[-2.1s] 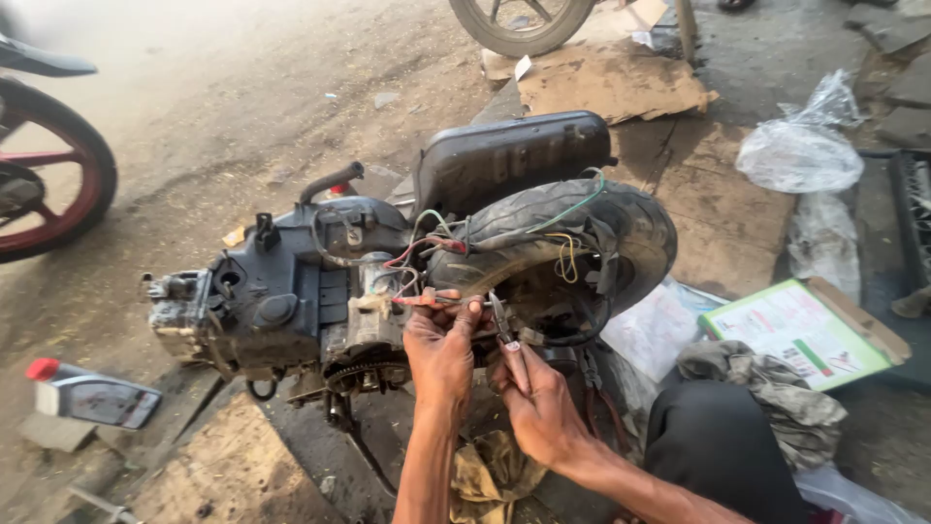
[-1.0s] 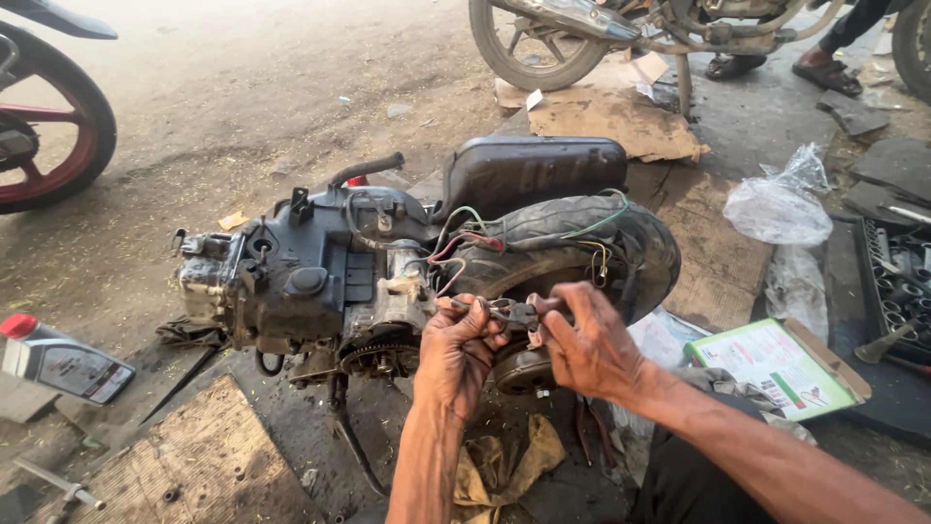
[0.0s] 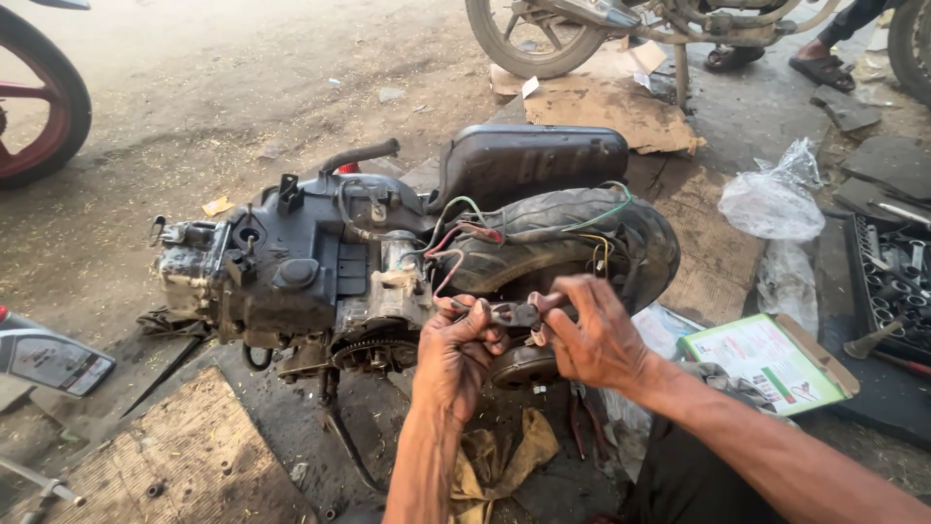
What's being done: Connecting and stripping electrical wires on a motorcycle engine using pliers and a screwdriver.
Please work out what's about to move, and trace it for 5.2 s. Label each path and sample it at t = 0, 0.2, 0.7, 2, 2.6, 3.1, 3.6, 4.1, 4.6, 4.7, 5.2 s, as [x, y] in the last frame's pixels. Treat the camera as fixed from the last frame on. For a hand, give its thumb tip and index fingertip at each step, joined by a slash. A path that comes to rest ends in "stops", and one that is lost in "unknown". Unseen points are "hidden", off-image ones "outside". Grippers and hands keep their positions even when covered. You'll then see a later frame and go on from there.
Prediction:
red-handled cutting pliers: [532, 314] [524, 342] [535, 329] [535, 338] [542, 346] [554, 341] [542, 375] [514, 369] [519, 318] [515, 317] [532, 299]
left hand: [477, 302]/[473, 301] [480, 302]/[471, 299] [486, 307]/[475, 305] [477, 303]/[472, 301] [479, 303]/[473, 299] [484, 317]/[475, 303] [458, 299]/[454, 291] [451, 293]/[453, 294] [445, 291]/[450, 294] [446, 291]/[451, 296] [461, 295]/[460, 301]
right hand: [553, 330]/[547, 307] [529, 381]/[524, 361] [551, 350]/[547, 326] [541, 365]/[538, 340] [552, 374]/[547, 351] [579, 364]/[556, 326] [563, 416]/[532, 409] [534, 415]/[500, 403] [528, 349]/[525, 308] [527, 345]/[520, 308] [524, 298]/[544, 275]

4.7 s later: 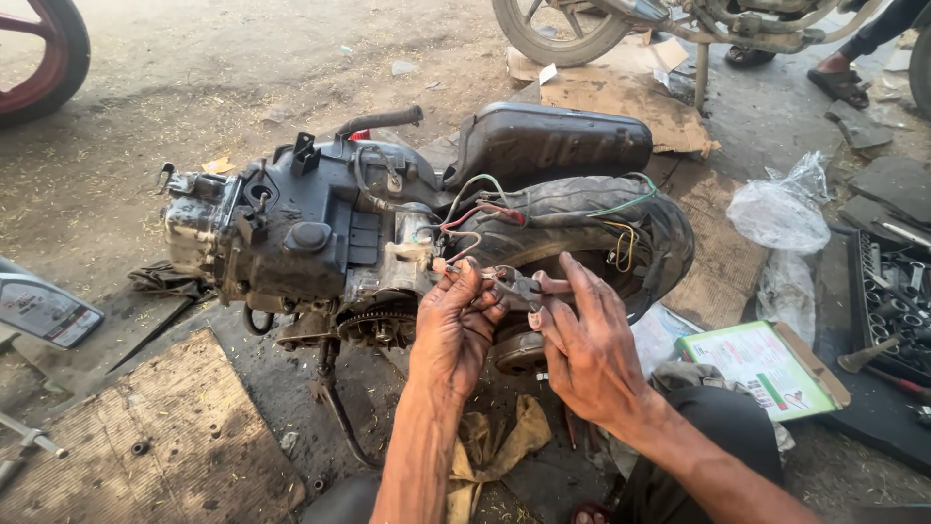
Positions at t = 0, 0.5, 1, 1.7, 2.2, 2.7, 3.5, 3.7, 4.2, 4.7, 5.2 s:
red-handled cutting pliers: [537, 297] [554, 281] [548, 271] [541, 242] [528, 274] [531, 250] [541, 280] [541, 254] [532, 264] [534, 278] [517, 294]
bunch of red and black electrical wires: [455, 265] [456, 272] [473, 230] [485, 242] [478, 246] [482, 249] [486, 251] [490, 257] [483, 258] stops
left hand: [465, 266]/[470, 271] [480, 271]/[479, 277] [497, 258]/[495, 231] [484, 241]/[490, 237] [484, 249]/[483, 254] [480, 253]/[485, 256] [492, 258]/[491, 256] [486, 263]/[492, 260] [484, 262]/[484, 267] [490, 261]/[491, 259] [484, 263]/[484, 258]
right hand: [547, 326]/[543, 287] [546, 279]/[568, 256] [564, 314]/[545, 288] [557, 262]/[548, 233] [544, 313]/[533, 286] [553, 267]/[542, 251] [565, 331]/[555, 325] [551, 257]/[545, 240] [543, 283]/[538, 272] [552, 313]/[534, 284] [525, 325]/[511, 303]

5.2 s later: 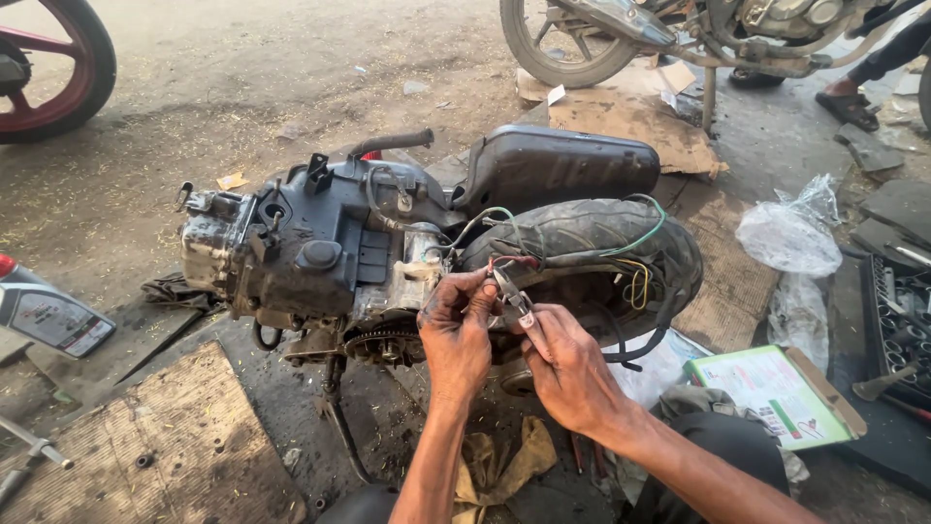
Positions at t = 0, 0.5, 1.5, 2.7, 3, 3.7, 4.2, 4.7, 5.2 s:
red-handled cutting pliers: [524, 314] [521, 311] [535, 313] [506, 299] [510, 286] [522, 313] [521, 316] [520, 321] [519, 325]
bunch of red and black electrical wires: [489, 274] [486, 272] [489, 277] [459, 278] [467, 283] [477, 292] [479, 291] [480, 298] [484, 299]
left hand: [492, 283]/[492, 277] [490, 286]/[490, 278] [490, 290]/[491, 284] [447, 282]/[460, 281] [460, 288]/[469, 299] [523, 316]/[483, 325] [514, 312]/[474, 325] [527, 324]/[482, 333] [524, 319]/[486, 331]
right hand: [531, 344]/[518, 322] [531, 344]/[525, 319] [554, 343]/[537, 318] [534, 333]/[509, 307] [525, 308]/[517, 287] [522, 340]/[517, 341] [519, 343]/[503, 353] [528, 352]/[516, 359] [526, 358]/[513, 356]

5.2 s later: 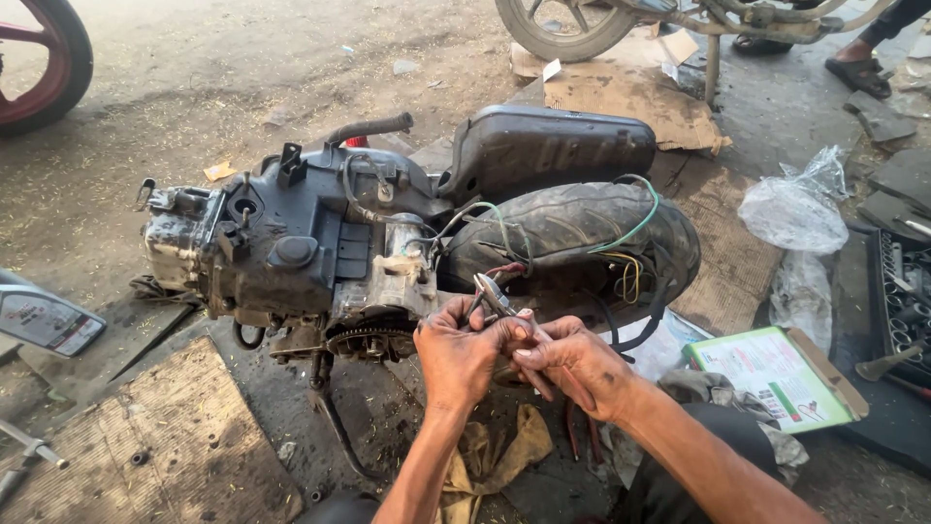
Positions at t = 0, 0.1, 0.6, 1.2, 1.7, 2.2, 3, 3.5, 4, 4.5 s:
red-handled cutting pliers: [516, 320] [517, 321] [513, 310] [507, 294] [506, 302] [500, 307] [520, 326] [554, 288] [535, 305] [526, 331]
bunch of red and black electrical wires: [477, 295] [478, 295] [475, 283] [459, 300] [460, 294] [459, 299] [475, 305] [482, 310] [477, 297] [480, 295]
left hand: [520, 315]/[480, 330] [520, 315]/[479, 331] [475, 301]/[477, 291] [446, 297]/[460, 298] [451, 296]/[463, 297] [509, 310]/[472, 327] [523, 330]/[474, 351] [510, 322]/[482, 356] [465, 320]/[470, 319] [484, 314]/[482, 312]
right hand: [524, 355]/[511, 353] [522, 356]/[514, 358] [504, 351]/[493, 335] [512, 306]/[500, 265] [509, 316]/[513, 297] [500, 342]/[496, 334] [525, 362]/[519, 369] [548, 337]/[518, 307] [549, 362]/[525, 339] [526, 363]/[521, 340]

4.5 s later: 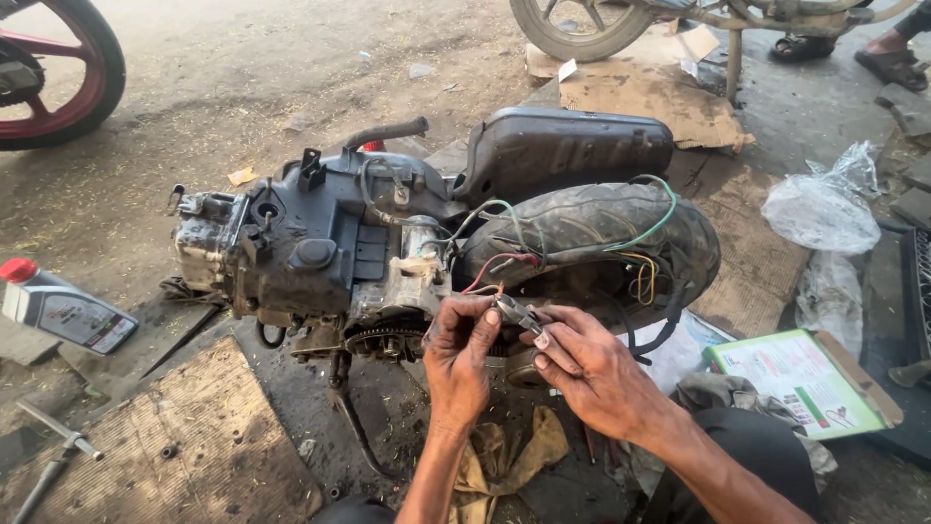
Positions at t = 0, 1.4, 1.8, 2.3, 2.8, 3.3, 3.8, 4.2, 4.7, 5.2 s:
red-handled cutting pliers: [537, 332] [534, 298] [564, 337] [550, 305] [552, 331] [550, 332] [561, 307] [546, 338] [541, 316] [528, 328]
bunch of red and black electrical wires: [490, 295] [488, 296] [506, 299] [506, 305] [505, 301] [509, 301] [517, 309] [501, 301] [492, 309] [491, 307]
left hand: [494, 314]/[492, 312] [487, 306]/[488, 308] [516, 312]/[513, 309] [496, 312]/[499, 319] [503, 317]/[503, 314] [505, 311]/[507, 313] [507, 320]/[510, 324] [498, 313]/[496, 311] [529, 326]/[512, 322] [529, 322]/[489, 343]
right hand: [536, 363]/[531, 340] [552, 311]/[536, 285] [561, 370]/[582, 366] [553, 324]/[548, 292] [545, 358]/[552, 334] [547, 366]/[557, 353] [569, 312]/[564, 291] [545, 369]/[562, 374] [539, 348]/[541, 335] [533, 358]/[533, 363]

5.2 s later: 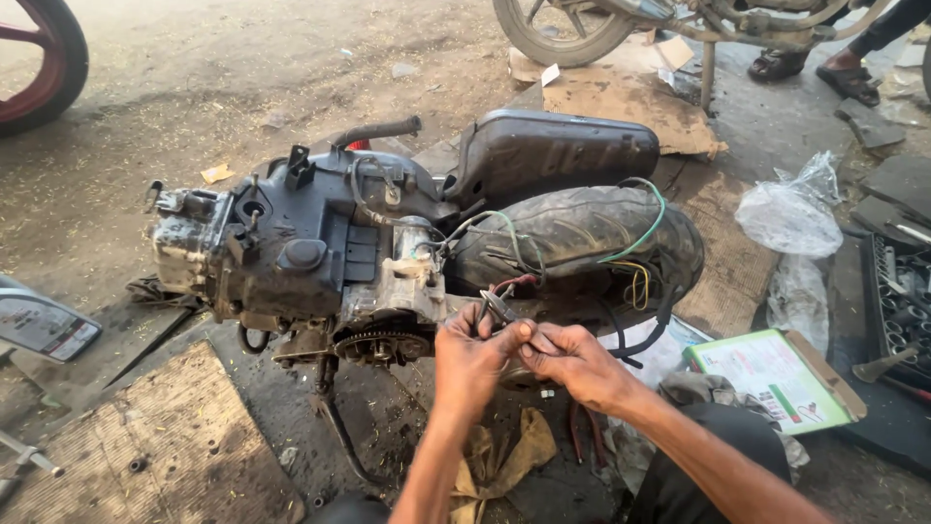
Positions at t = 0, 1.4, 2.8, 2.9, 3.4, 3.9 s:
red-handled cutting pliers: [521, 327] [560, 349] [552, 345] [561, 341] [529, 336] [540, 351]
bunch of red and black electrical wires: [486, 306] [513, 314] [505, 314] [507, 308] [489, 313] [497, 322]
left hand: [523, 321]/[483, 341] [515, 328]/[514, 328] [514, 327]/[506, 326] [517, 328]/[514, 332] [532, 334]/[487, 356] [543, 347]/[502, 363]
right hand: [525, 357]/[525, 362] [560, 380]/[554, 374] [549, 376]/[546, 365] [557, 370]/[565, 355] [525, 362]/[536, 356] [532, 392]/[521, 395]

